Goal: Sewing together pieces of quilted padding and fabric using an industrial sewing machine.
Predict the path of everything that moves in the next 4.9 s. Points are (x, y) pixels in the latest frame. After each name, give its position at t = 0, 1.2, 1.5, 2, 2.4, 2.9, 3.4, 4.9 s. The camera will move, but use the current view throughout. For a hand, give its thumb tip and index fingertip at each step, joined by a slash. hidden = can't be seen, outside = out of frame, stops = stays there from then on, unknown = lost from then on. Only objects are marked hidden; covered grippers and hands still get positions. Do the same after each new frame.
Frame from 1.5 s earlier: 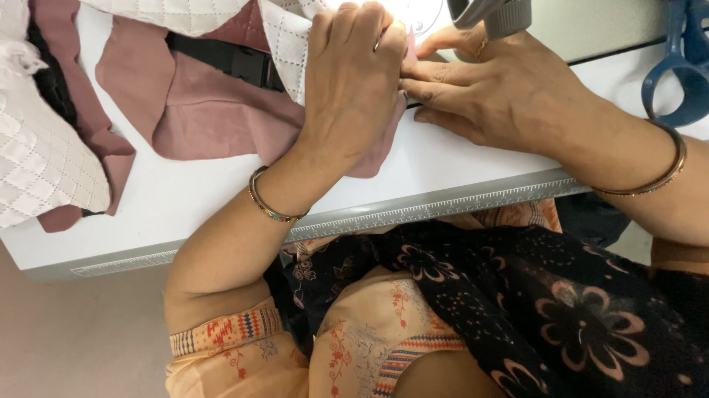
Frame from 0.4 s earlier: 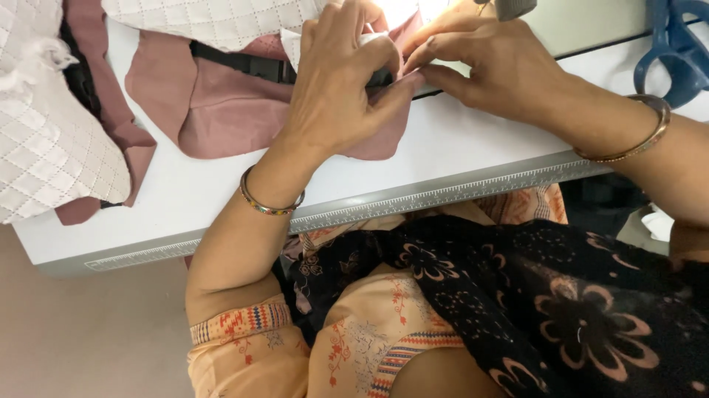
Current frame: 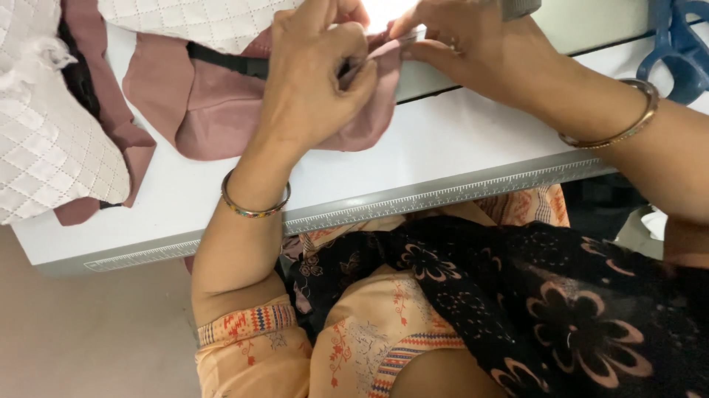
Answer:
white quilted padding with mauve fabric: (244, 61) (226, 64) (231, 63) (231, 64) (227, 65) (227, 66) (248, 57) (250, 40)
left hand: (367, 72)/(348, 73) (349, 75)/(338, 76) (350, 68)/(357, 63) (369, 52)/(348, 61) (372, 47)/(342, 65) (365, 53)/(351, 57) (375, 62)/(373, 39) (383, 62)/(362, 57)
right hand: (408, 56)/(405, 28) (400, 52)/(405, 42) (394, 45)/(398, 43) (394, 43)/(391, 43) (388, 42)/(386, 41) (391, 44)/(394, 41) (400, 38)/(397, 34) (395, 43)/(400, 25)

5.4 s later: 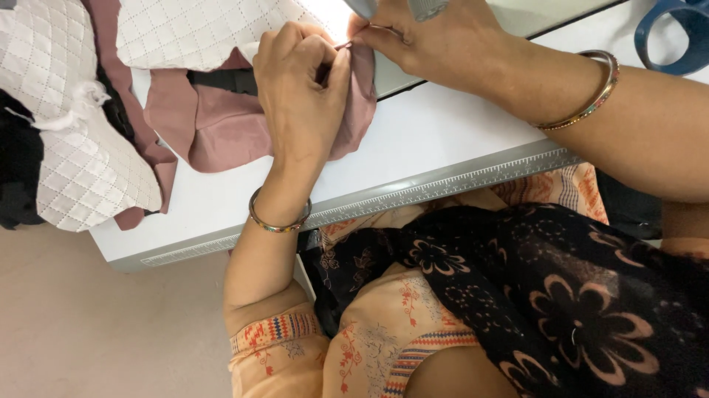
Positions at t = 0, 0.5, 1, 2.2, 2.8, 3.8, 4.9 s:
white quilted padding with mauve fabric: (227, 61) (233, 57) (240, 57) (236, 62) (225, 50) (244, 71) (238, 79)
left hand: (345, 53)/(331, 69) (344, 59)/(342, 54) (336, 61)/(342, 58) (350, 40)/(346, 38) (382, 63)/(372, 70) (405, 79)/(399, 37) (402, 60)/(395, 23)
right hand: (374, 44)/(382, 20) (374, 42)/(382, 25) (370, 40)/(375, 21) (374, 85)/(373, 73) (406, 116)/(405, 107) (437, 32)/(449, 14) (436, 24)/(498, 5)

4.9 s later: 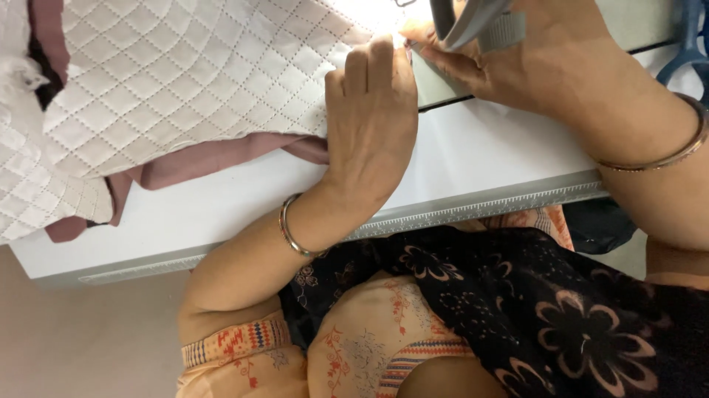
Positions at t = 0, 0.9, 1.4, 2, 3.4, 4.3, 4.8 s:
white quilted padding with mauve fabric: (227, 80) (213, 79) (213, 76) (227, 81) (218, 86) (211, 78) (210, 76)
left hand: (397, 82)/(395, 46) (385, 73)/(394, 81) (384, 99)/(397, 58) (394, 97)/(407, 60) (399, 94)/(402, 49) (396, 67)/(396, 58) (389, 83)/(399, 55)
right hand: (433, 52)/(490, 44) (440, 96)/(419, 64) (452, 100)/(441, 85) (449, 101)/(454, 91) (451, 45)/(424, 26) (441, 75)/(436, 41) (451, 84)/(436, 61)

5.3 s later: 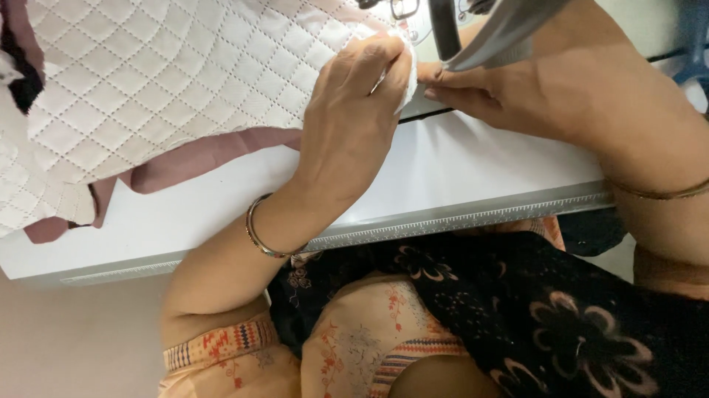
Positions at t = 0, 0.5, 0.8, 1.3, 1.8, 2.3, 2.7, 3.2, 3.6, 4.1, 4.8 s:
white quilted padding with mauve fabric: (205, 77) (208, 78) (212, 80) (204, 69) (187, 57) (183, 57) (200, 77) (205, 72) (203, 74) (197, 69) (178, 54)
left hand: (388, 94)/(407, 50) (396, 90)/(409, 48) (395, 81)/(408, 43) (395, 70)/(409, 33) (389, 67)/(401, 35) (381, 25)/(386, 41) (400, 49)/(401, 40) (392, 85)/(398, 48) (393, 78)/(407, 44) (388, 85)/(410, 42) (373, 63)/(389, 38)
right hand: (442, 90)/(453, 72) (443, 87)/(458, 64) (450, 83)/(459, 58) (454, 87)/(456, 58) (442, 75)/(445, 46) (393, 94)/(402, 69) (422, 105)/(422, 90) (461, 114)/(459, 104) (450, 126)/(449, 112) (439, 127)/(433, 108) (426, 117)/(416, 100)

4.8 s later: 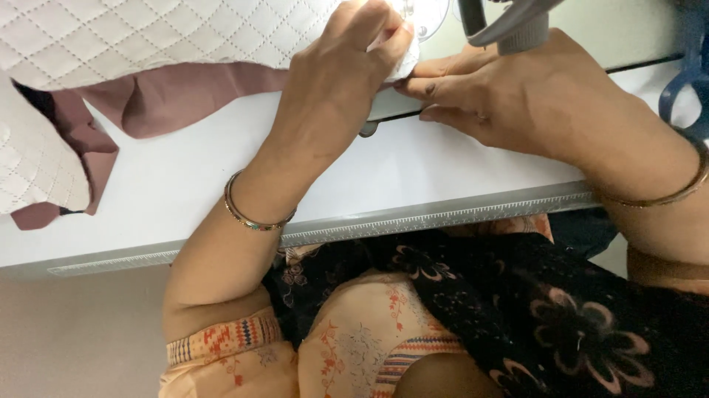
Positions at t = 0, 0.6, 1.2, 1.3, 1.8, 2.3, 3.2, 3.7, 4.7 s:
white quilted padding with mauve fabric: (194, 42) (190, 36) (201, 31) (202, 32) (202, 28) (202, 47) (224, 51) (225, 53) (220, 24)
left hand: (385, 58)/(403, 33) (386, 28)/(364, 26) (368, 74)/(379, 70) (349, 79)/(359, 64) (363, 48)/(350, 52) (386, 57)/(377, 51) (382, 61)/(397, 42) (360, 58)/(368, 16) (375, 74)/(382, 67)
right hand: (436, 113)/(426, 96) (439, 100)/(422, 76) (437, 101)/(417, 74) (441, 100)/(420, 73) (435, 103)/(414, 74) (434, 95)/(417, 57) (438, 106)/(426, 89) (451, 113)/(428, 98) (427, 118)/(415, 99)

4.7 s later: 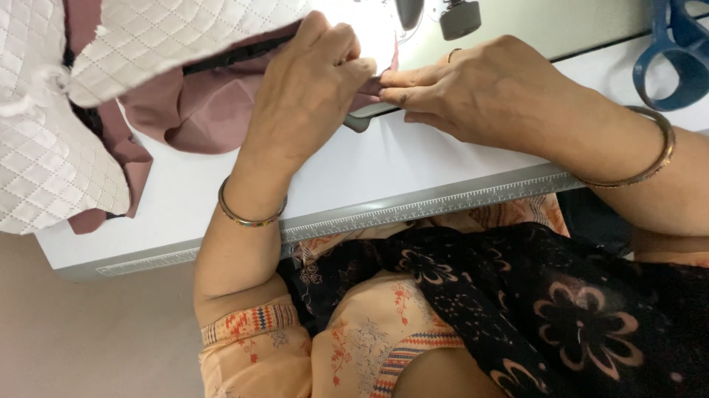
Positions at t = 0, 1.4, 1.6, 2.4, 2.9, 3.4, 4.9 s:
white quilted padding with mauve fabric: (211, 46) (208, 63) (208, 64) (205, 68) (203, 71) (205, 72) (206, 91)
left hand: (357, 79)/(364, 72) (368, 83)/(368, 65) (373, 78)/(368, 64) (369, 74)/(368, 60) (368, 75)/(366, 55) (373, 73)/(372, 51) (359, 62)/(332, 58)
right hand: (411, 116)/(400, 99) (417, 112)/(392, 92) (419, 109)/(389, 86) (416, 109)/(387, 85) (415, 112)/(385, 85) (416, 105)/(384, 70) (390, 56)/(394, 52)

